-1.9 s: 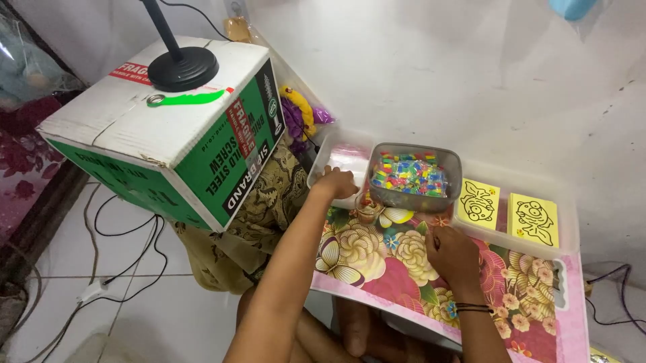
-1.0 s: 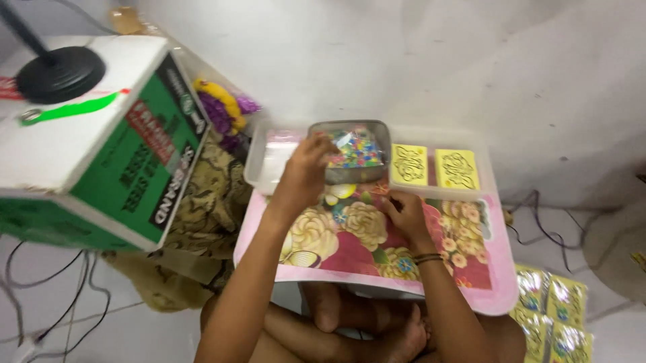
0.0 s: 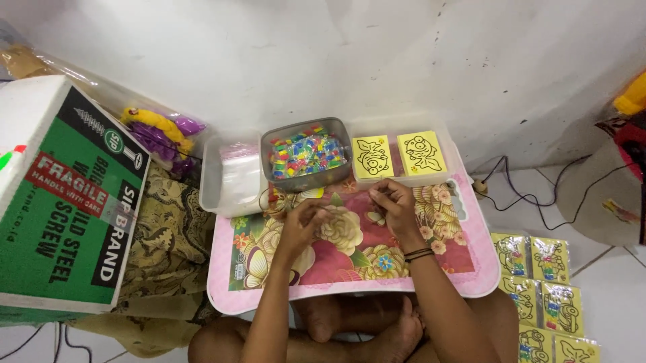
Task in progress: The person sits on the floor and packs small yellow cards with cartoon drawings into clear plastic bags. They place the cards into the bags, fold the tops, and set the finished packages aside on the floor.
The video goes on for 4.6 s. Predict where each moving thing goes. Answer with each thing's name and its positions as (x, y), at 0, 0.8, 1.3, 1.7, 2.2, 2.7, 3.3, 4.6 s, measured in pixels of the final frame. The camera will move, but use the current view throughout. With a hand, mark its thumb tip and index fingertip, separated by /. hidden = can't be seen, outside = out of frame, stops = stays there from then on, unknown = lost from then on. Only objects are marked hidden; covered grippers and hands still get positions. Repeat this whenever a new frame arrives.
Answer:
yellow fish drawing card: (372, 157) (372, 157) (372, 157) (372, 157) (372, 157) (372, 157) (374, 149) (374, 141)
left hand: (326, 212)/(329, 204) (326, 210)/(328, 223) (329, 211)/(330, 214) (317, 204)/(318, 233) (328, 213)/(326, 230) (326, 210)/(327, 222) stops
right hand: (372, 191)/(372, 192) (374, 183)/(372, 197) (364, 192)/(359, 203) (373, 183)/(357, 186) (376, 183)/(358, 192) (400, 175)/(392, 183) (389, 158)/(398, 161) (387, 152)/(392, 145)

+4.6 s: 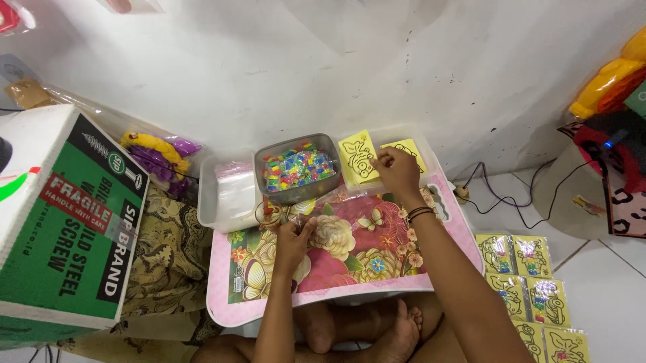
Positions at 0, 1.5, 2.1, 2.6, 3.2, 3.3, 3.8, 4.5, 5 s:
yellow fish drawing card: (359, 156) (381, 202) (364, 210) (349, 217) (341, 217) (341, 217) (338, 219) (331, 222) (328, 224)
left hand: (317, 220)/(320, 230) (315, 221)/(317, 232) (322, 230)/(321, 233) (320, 229)/(321, 229) (318, 230)/(317, 231) (319, 229)/(318, 232) (319, 228)/(313, 236) (319, 230)/(308, 241) (321, 231)/(317, 235)
right hand: (372, 165)/(376, 159) (398, 205)/(412, 196) (371, 211)/(390, 194) (365, 213)/(373, 211) (365, 213)/(366, 206) (366, 214)/(366, 206) (363, 217)/(364, 209) (358, 222)/(358, 213) (356, 226)/(355, 215)

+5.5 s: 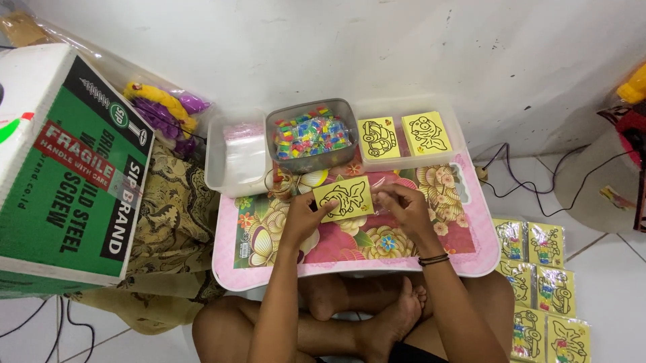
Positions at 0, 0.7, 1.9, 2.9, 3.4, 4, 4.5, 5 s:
strip of multicolored sand packets: hidden hidden (314, 145) (354, 141) (384, 168) (384, 178) (393, 178) (385, 182)
right hand: (379, 197)/(373, 192) (416, 178)/(410, 162) (305, 142)/(334, 152) (361, 144)/(359, 140) (383, 164)/(383, 165) (387, 172)/(390, 177) (393, 177)/(398, 162) (385, 182)/(391, 171)

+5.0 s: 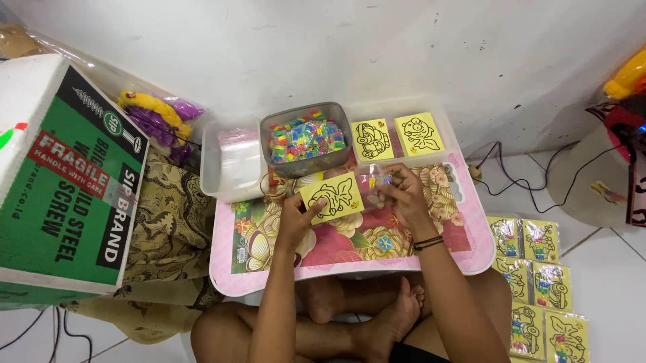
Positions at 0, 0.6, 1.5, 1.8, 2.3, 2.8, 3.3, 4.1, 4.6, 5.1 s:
clear plastic bag: (344, 195) (345, 200) (355, 210) (353, 211) (355, 210) (356, 211) (356, 213) (356, 214) (347, 195) (346, 197)
yellow fish drawing card: (332, 198) (333, 203) (344, 212) (343, 212) (344, 211) (345, 214) (345, 214) (346, 214) (334, 198) (333, 199)
strip of multicolored sand packets: (378, 183) (373, 192) (365, 203) (356, 204) (351, 203) (347, 204) (342, 205) (338, 205) (323, 191) (323, 192)
left hand: (326, 201)/(320, 206) (329, 204)/(323, 206) (332, 216)/(332, 208) (333, 217)/(333, 210) (332, 216)/(331, 204) (333, 216)/(334, 208) (334, 215)/(335, 210) (335, 211)/(333, 218) (322, 200)/(324, 201) (322, 199)/(325, 199)
right hand: (378, 183)/(384, 171) (362, 195)/(372, 177) (356, 215)/(372, 206) (351, 216)/(364, 206) (361, 206)/(362, 200) (355, 208)/(352, 198) (356, 208)/(355, 202) (353, 211)/(360, 207) (396, 167)/(383, 172) (371, 185)/(365, 193)

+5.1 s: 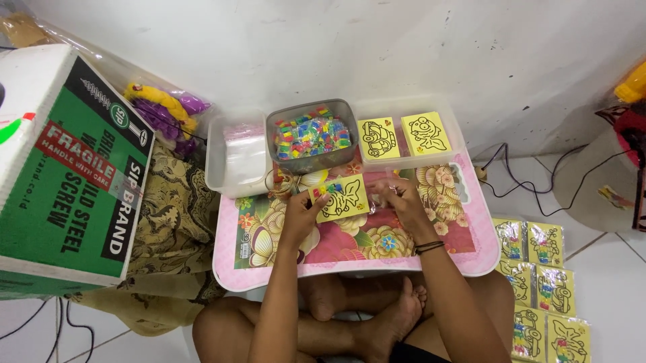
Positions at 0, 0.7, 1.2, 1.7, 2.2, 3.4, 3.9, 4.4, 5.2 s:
clear plastic bag: (351, 196) (351, 195) (335, 211) (364, 191) (366, 189) (349, 198) stops
yellow fish drawing card: (338, 198) (338, 198) (331, 212) (347, 198) (345, 202) (338, 201) stops
thin wooden stick: hidden hidden hidden hidden hidden (391, 152) (402, 180) (398, 179) (404, 180)
left hand: (328, 197)/(330, 198) (327, 196)/(329, 197) (327, 200)/(330, 202) (323, 208)/(326, 196) (322, 210)/(327, 193) (330, 199)/(328, 206) stops
right hand: (377, 184)/(371, 192) (403, 168)/(394, 178) (320, 191)/(304, 176) (301, 190)/(292, 187) (297, 193)/(288, 186) (381, 154)/(379, 159) (401, 179)/(403, 182) (400, 184)/(402, 185) (403, 179)/(403, 178)

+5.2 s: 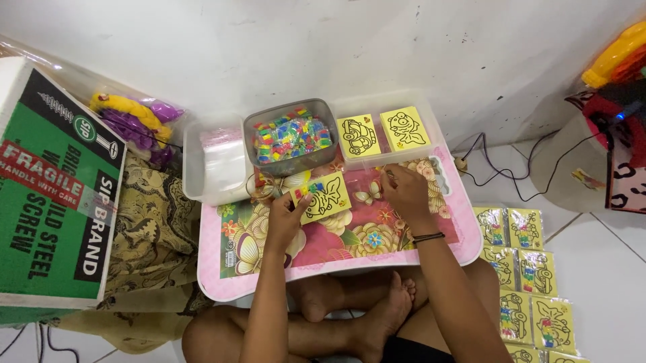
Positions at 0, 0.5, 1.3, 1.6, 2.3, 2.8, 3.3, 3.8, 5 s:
right hand: (384, 174)/(384, 173) (382, 174)/(383, 174) (385, 174)/(386, 174) (392, 168)/(390, 169) (398, 168)/(395, 162) (399, 165)/(398, 162) (394, 170)/(396, 160) (387, 175)/(388, 168) (391, 171)/(392, 171)

